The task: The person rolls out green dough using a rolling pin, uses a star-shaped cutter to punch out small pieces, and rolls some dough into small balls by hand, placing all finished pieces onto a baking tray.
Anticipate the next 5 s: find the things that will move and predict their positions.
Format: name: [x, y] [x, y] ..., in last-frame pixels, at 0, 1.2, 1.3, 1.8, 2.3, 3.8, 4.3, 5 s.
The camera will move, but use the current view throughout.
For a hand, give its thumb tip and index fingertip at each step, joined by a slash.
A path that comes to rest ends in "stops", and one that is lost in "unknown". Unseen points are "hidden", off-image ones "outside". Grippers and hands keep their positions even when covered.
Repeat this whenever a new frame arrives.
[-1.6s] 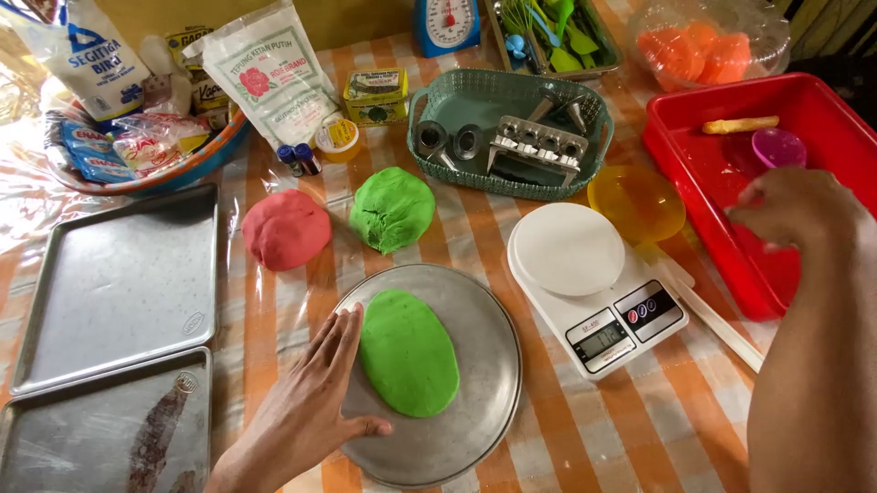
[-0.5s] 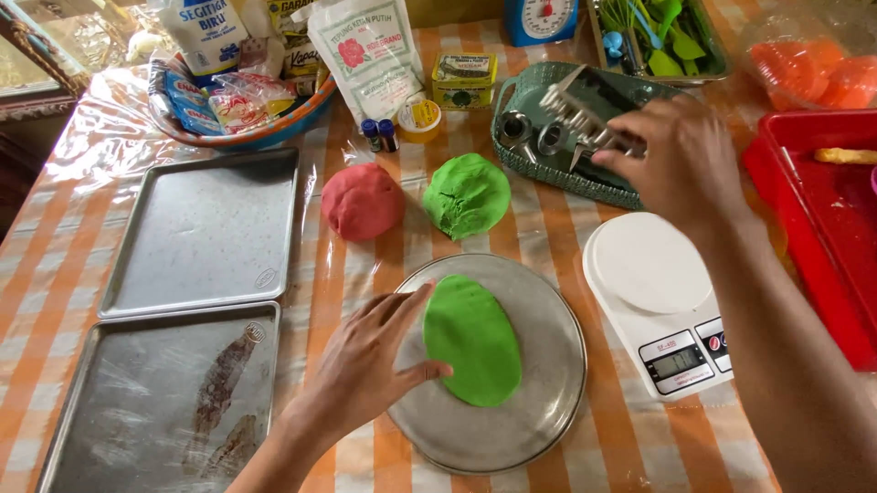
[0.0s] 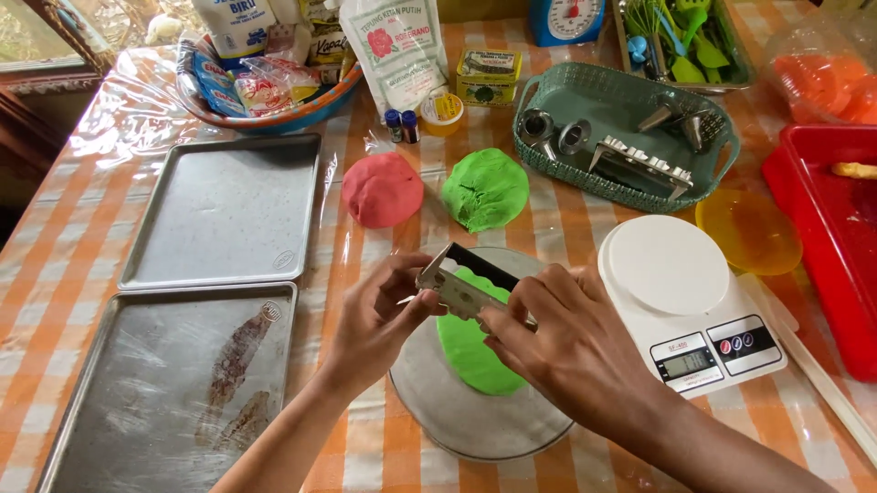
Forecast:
metal dough cutter with black handle: [473, 288] [487, 319] [484, 320] [485, 324] [485, 325] [487, 330] stops
left hand: [436, 300]/[436, 267] [447, 314]/[467, 280] [446, 317]/[464, 285] [450, 321]/[464, 295] [451, 324]/[464, 297] [434, 326]/[467, 303] [440, 330]/[476, 312] [429, 330]/[476, 316]
right hand: [489, 329]/[491, 308] [481, 315]/[480, 263] [480, 316]/[477, 263] [483, 325]/[476, 268] [482, 327]/[475, 269] [475, 310]/[470, 273] [480, 312]/[475, 275] [481, 314]/[475, 277]

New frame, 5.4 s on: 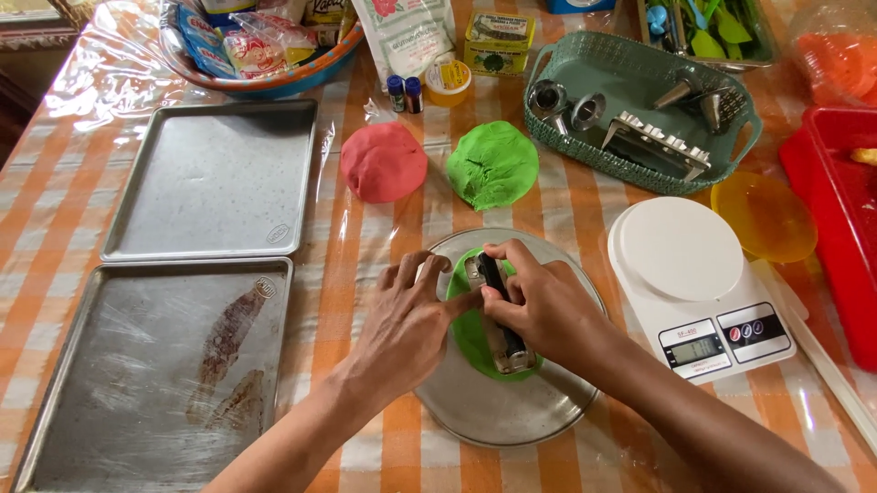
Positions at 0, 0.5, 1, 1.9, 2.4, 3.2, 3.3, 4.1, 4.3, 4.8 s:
left hand: [433, 313]/[483, 299] [428, 313]/[478, 302] [429, 315]/[475, 302] [424, 314]/[471, 302] [420, 311]/[469, 304] [428, 307]/[475, 300] [431, 306]/[476, 298] [519, 354]/[511, 289] stops
right hand: [488, 299]/[483, 257] [487, 298]/[484, 260] [482, 296]/[481, 260] [481, 292]/[479, 258] [480, 290]/[479, 257] [480, 290]/[480, 255] [483, 271]/[484, 250] [508, 279]/[498, 259] [503, 278]/[486, 251] [500, 278]/[486, 252]

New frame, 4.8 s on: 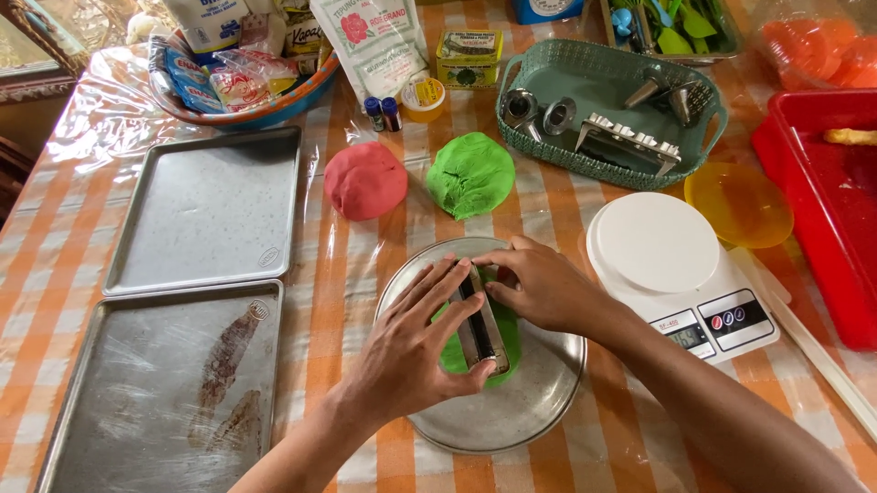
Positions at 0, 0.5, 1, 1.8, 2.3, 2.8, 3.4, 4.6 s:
soft piece of green dough: [503, 333] [505, 329] [505, 329] [509, 333] [512, 335] [513, 343] [511, 368] [447, 346]
left hand: [494, 360]/[485, 299] [496, 362]/[485, 299] [496, 362]/[485, 300] [496, 363]/[485, 302] [496, 361]/[483, 304] [497, 364]/[484, 304] [498, 365]/[483, 302] [490, 434]/[498, 379]
right hand: [482, 285]/[469, 261] [490, 294]/[492, 294] [488, 304]/[480, 290] [502, 323]/[504, 309] [538, 309]/[509, 325] [516, 338]/[506, 332] [555, 376]/[527, 371] [451, 320]/[446, 260]

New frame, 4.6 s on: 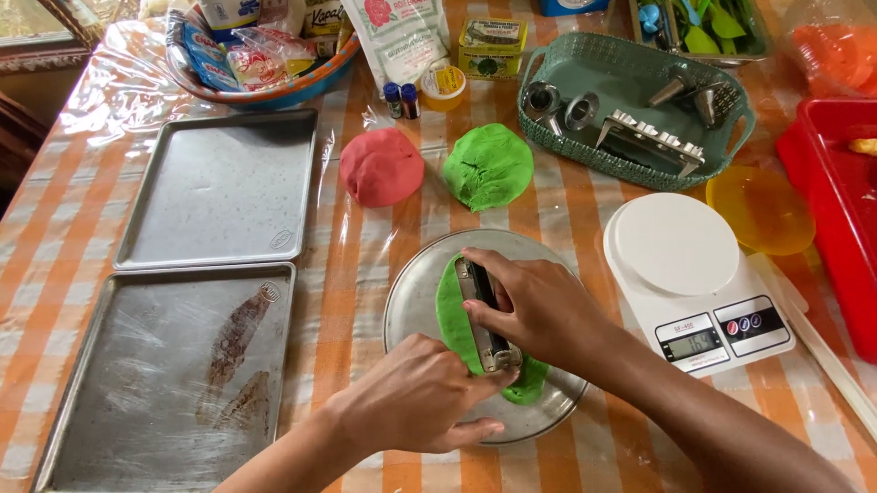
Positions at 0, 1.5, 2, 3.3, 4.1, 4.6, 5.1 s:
soft piece of green dough: [463, 336] [462, 334] [463, 334] [461, 331] [453, 315] [453, 336] [455, 348]
left hand: [501, 426]/[510, 371] [479, 393]/[490, 375] [472, 364]/[455, 337] [472, 332]/[451, 294] [427, 308]/[429, 295] [444, 297]/[442, 279] [457, 301]/[446, 267]

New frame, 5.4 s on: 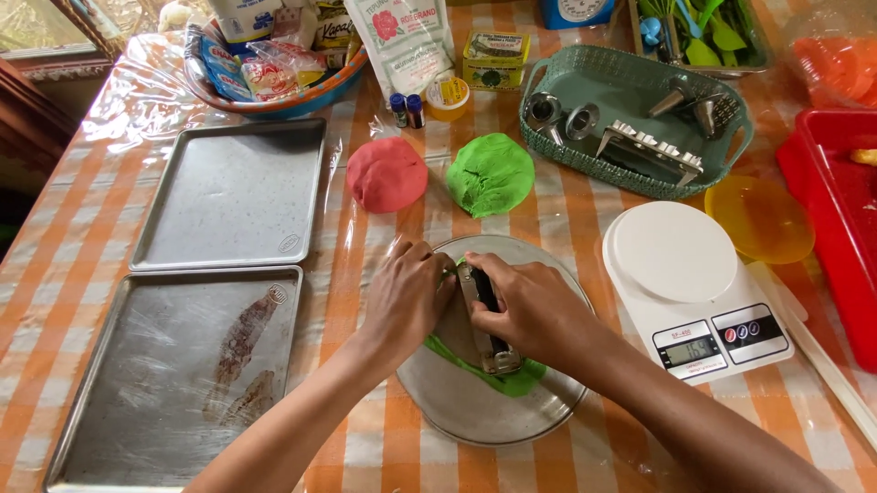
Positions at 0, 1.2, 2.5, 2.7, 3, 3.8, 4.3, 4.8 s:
soft piece of green dough: [455, 355] [435, 336] [487, 379] [500, 386] [495, 382] [508, 276] [544, 274] [680, 188]
left hand: [451, 277]/[449, 272] [465, 236]/[472, 217] [440, 363]/[449, 300] [445, 349]/[441, 318] [422, 355]/[430, 331] [518, 328]/[493, 235] [533, 332]/[533, 297] [505, 331]/[511, 323]
right hand: [474, 306]/[469, 267] [472, 309]/[485, 268] [544, 376]/[554, 334] [562, 366]/[565, 359] [549, 407]/[558, 395] [518, 244]/[490, 229] [517, 238]/[493, 254] [639, 181]/[642, 203]

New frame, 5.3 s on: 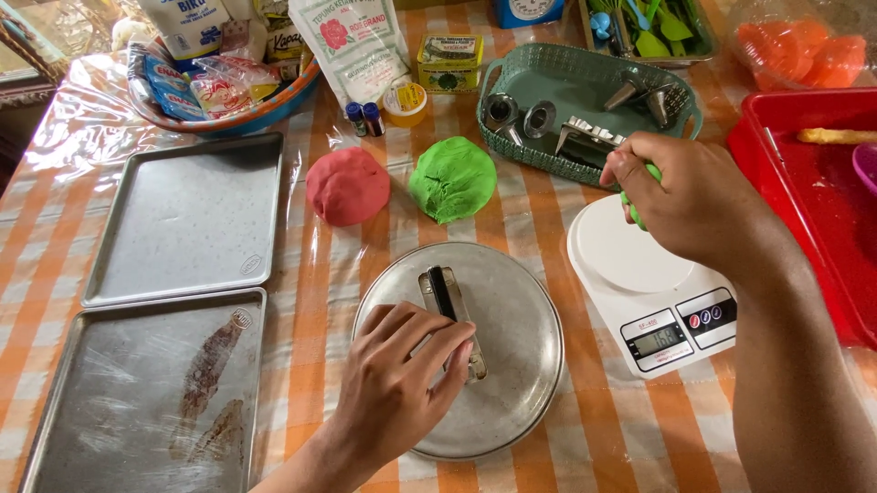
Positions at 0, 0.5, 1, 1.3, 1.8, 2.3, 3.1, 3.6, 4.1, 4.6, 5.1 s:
soft piece of green dough: [639, 194] [627, 207] [675, 193] [691, 192] [677, 199] [674, 200] [671, 203] [673, 204] [665, 207] [642, 226] [657, 219]
left hand: [465, 337]/[470, 337] [530, 369]/[515, 388] [664, 401]/[656, 370] [719, 414]/[682, 339] [721, 393]/[674, 332] [733, 383]/[707, 318] [735, 384]/[681, 339] [706, 355]/[708, 326] [710, 360]/[719, 318] [583, 369]/[568, 349] [528, 353]/[511, 340]
right hand: [616, 151]/[613, 193] [571, 206]/[567, 201] [686, 110]/[632, 181] [701, 105]/[647, 175] [674, 109]/[638, 181] [663, 114]/[634, 179] [657, 121]/[632, 183] [657, 123]/[633, 184] [640, 233]/[638, 210] [624, 248]/[633, 214] [629, 235]/[643, 202]

